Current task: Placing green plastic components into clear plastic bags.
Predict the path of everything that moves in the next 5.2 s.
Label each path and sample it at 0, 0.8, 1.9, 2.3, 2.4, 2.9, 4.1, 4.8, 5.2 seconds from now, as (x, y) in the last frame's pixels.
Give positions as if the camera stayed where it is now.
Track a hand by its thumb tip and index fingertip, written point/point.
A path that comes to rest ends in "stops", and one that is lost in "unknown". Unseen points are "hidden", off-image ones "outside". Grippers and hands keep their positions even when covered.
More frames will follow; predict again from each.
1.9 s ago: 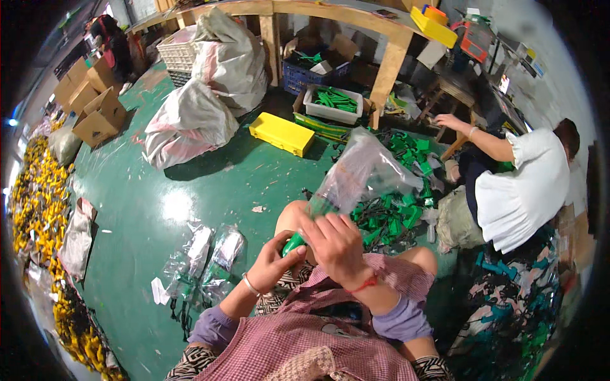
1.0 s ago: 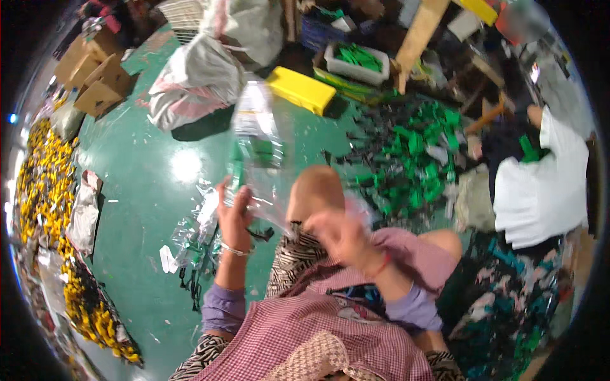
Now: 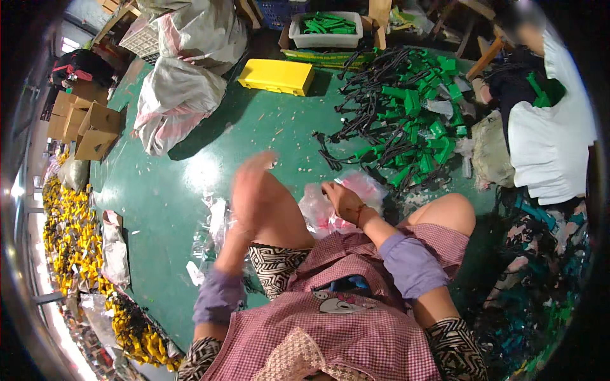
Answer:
green heat gun with wrapped nozzle: hidden hidden hidden hidden hidden hidden (396, 120) (374, 107) (348, 195)
clear plastic bag: hidden (372, 205) (383, 198) (407, 160) (428, 157) (466, 149) (467, 149) (447, 130) (441, 112)
green heat gun with wrapped nozzle: hidden hidden hidden hidden hidden hidden (373, 102) (326, 102) (326, 102)
left hand: (274, 189)/(269, 157) (354, 187)/(365, 188) (346, 197)/(341, 192) (385, 155)/(385, 159) (397, 154)/(390, 155) (448, 93)/(445, 55) (387, 115)/(374, 114) (367, 137)/(364, 134) (310, 246)/(310, 210)
right hand: (330, 200)/(323, 189) (409, 190)/(398, 172) (409, 185)/(405, 182) (428, 163)/(428, 161) (459, 149)/(457, 152) (484, 156)/(477, 153) (490, 157)/(486, 161) (482, 133)/(478, 130) (458, 97)/(442, 99)

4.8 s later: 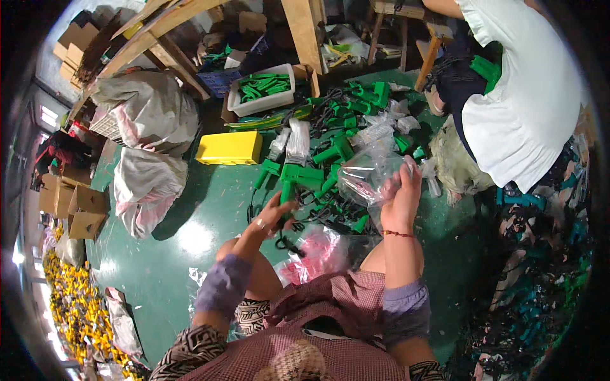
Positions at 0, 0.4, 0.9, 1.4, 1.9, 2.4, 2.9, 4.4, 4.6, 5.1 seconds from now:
green heat gun with wrapped nozzle: (297, 171) (262, 287) (272, 279) (270, 279) (246, 281) (247, 304) (274, 290) (151, 319) (168, 314) (192, 332)
clear plastic bag: (370, 176) (352, 162) (340, 165) (311, 170) (308, 179) (289, 251) (312, 237) (156, 306) (170, 309) (193, 322)
left hand: (295, 205)/(295, 200) (247, 327)/(240, 298) (262, 328)/(250, 298) (241, 322)/(251, 292) (192, 312)/(240, 284) (205, 344)/(215, 289) (230, 343)/(242, 290) (174, 363)/(157, 328) (175, 326)/(170, 317) (199, 311)/(192, 301)
right hand: (411, 165)/(408, 160) (355, 152)/(343, 156) (272, 228)/(277, 194) (330, 294)/(322, 282) (338, 295)/(330, 293) (263, 341)/(254, 341) (273, 334)/(266, 331) (224, 231)/(226, 223) (336, 247)/(338, 247) (361, 259)/(360, 253)

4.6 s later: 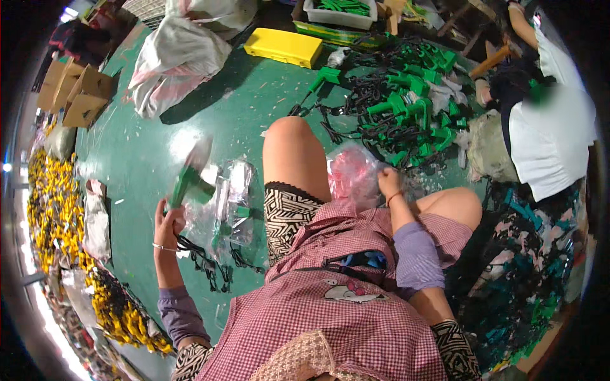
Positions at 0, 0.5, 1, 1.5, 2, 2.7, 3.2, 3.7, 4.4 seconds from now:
green heat gun with wrapped nozzle: (193, 181) (221, 211) (221, 211) (221, 211) (221, 211) (221, 211) hidden hidden hidden
clear plastic bag: (195, 176) (221, 200) (221, 200) (221, 200) (221, 200) (221, 200) hidden hidden hidden
green heat gun with wrapped nozzle: (396, 103) (396, 103) (396, 103) (396, 103) (396, 103) (396, 103) (396, 103) (423, 101) (378, 90)
clear plastic bag: hidden hidden (360, 171) (383, 163) (376, 149) (381, 164) (390, 161) (435, 134) (440, 141)
left hand: (177, 211)/(172, 199) (207, 201)/(200, 188) (380, 186)/(400, 172) (382, 129)/(381, 129) (350, 117)/(350, 121) (395, 166)/(387, 160) (394, 166)/(390, 162) (416, 115)/(408, 106) (351, 122)/(347, 94)
right hand: (380, 170)/(380, 171) (380, 198)/(380, 193) (360, 191)/(361, 184) (427, 176)/(425, 170) (428, 169)/(416, 153) (401, 167)/(395, 163) (413, 139)/(410, 143) (473, 140)/(474, 142) (466, 128)/(468, 126)

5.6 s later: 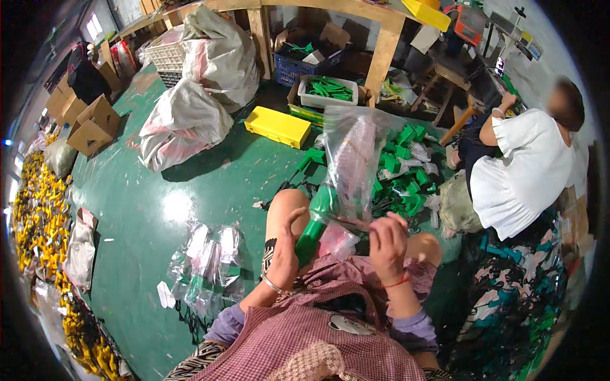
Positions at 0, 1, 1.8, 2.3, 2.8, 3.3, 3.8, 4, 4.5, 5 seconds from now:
green heat gun with wrapped nozzle: (329, 195) (264, 228) (197, 264) (197, 264) (197, 264) (197, 264) (197, 264) (197, 264) (197, 264) hidden
clear plastic bag: (353, 167) (272, 219) (199, 255) (199, 255) (199, 255) (199, 255) (199, 255) (199, 255) (199, 255) hidden
green heat gun with wrapped nozzle: (315, 155) (315, 155) (315, 155) (315, 155) (315, 155) (288, 152) (294, 238) (295, 214) (308, 209) (311, 189)
clear plastic bag: hidden hidden hidden hidden (353, 220) (354, 206) (345, 225) (348, 221) (354, 227) (342, 233)
left hand: (283, 224)/(304, 217) (245, 268)/(236, 246) (195, 292)/(189, 277) (233, 223)/(232, 209) (314, 175)/(303, 173) (264, 166)/(265, 169) (275, 269)/(277, 256) (295, 255)/(294, 250) (318, 250)/(310, 238) (321, 235)/(310, 216)
right hand: (369, 235)/(368, 228) (346, 177)/(332, 184) (347, 243)/(348, 242) (343, 241)/(349, 235) (361, 228)/(362, 228) (364, 216)/(368, 216) (360, 226)/(361, 230) (363, 230)/(363, 231) (375, 228)/(373, 235) (358, 238)/(363, 217)

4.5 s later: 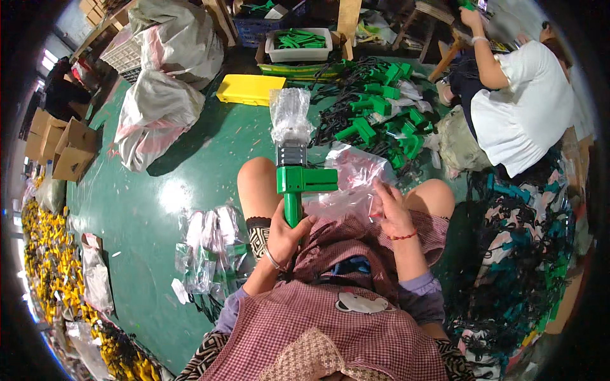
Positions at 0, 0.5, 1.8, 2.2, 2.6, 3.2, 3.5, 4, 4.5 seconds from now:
green heat gun with wrapped nozzle: (294, 172) (291, 149) (302, 155) (306, 212) (313, 179) (304, 164) (287, 157) (289, 170) (274, 154)
clear plastic bag: (351, 183) (337, 195) (353, 192) (419, 148) (364, 115) (314, 133) (301, 123) (300, 128) (284, 140)
left hand: (313, 217)/(303, 205) (313, 202)/(296, 181) (315, 211)/(294, 186) (286, 258)/(277, 229) (302, 225)/(295, 205) (261, 209)/(268, 179) (230, 199)/(264, 178) (231, 205)/(267, 188) (227, 205)/(246, 172)
right hand: (376, 181)/(374, 188) (356, 197)/(359, 171) (393, 181)/(393, 174) (435, 124)/(431, 120) (343, 176)/(333, 153) (312, 218)/(302, 214) (344, 183)/(345, 179) (346, 163)/(351, 158) (315, 239)/(319, 237)

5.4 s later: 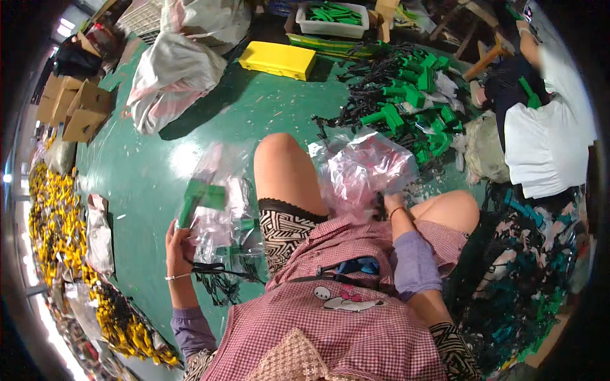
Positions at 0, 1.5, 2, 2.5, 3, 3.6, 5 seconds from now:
green heat gun with wrapped nozzle: (202, 192) (199, 230) (199, 230) (199, 230) (199, 230) (199, 230) hidden
clear plastic bag: (212, 190) (200, 217) (200, 217) (200, 217) (200, 217) (200, 217) hidden
clear plastic bag: hidden (361, 148) (358, 159) (360, 153) (321, 140) (320, 130) (450, 155)
green heat gun with wrapped nozzle: (392, 117) (392, 117) (392, 117) (392, 117) (392, 117) (392, 117) (399, 140)
left hand: (180, 235)/(181, 222) (329, 132)/(333, 134) (342, 152)/(315, 129) (347, 117)/(344, 124) (313, 125)/(313, 128) (307, 119)/(301, 113) (364, 138)/(359, 130)
right hand: (376, 185)/(379, 187) (421, 194)/(383, 180) (399, 175)/(394, 182) (410, 191)/(428, 163) (408, 189)/(373, 186) (410, 169)/(371, 170) (458, 157)/(457, 151)

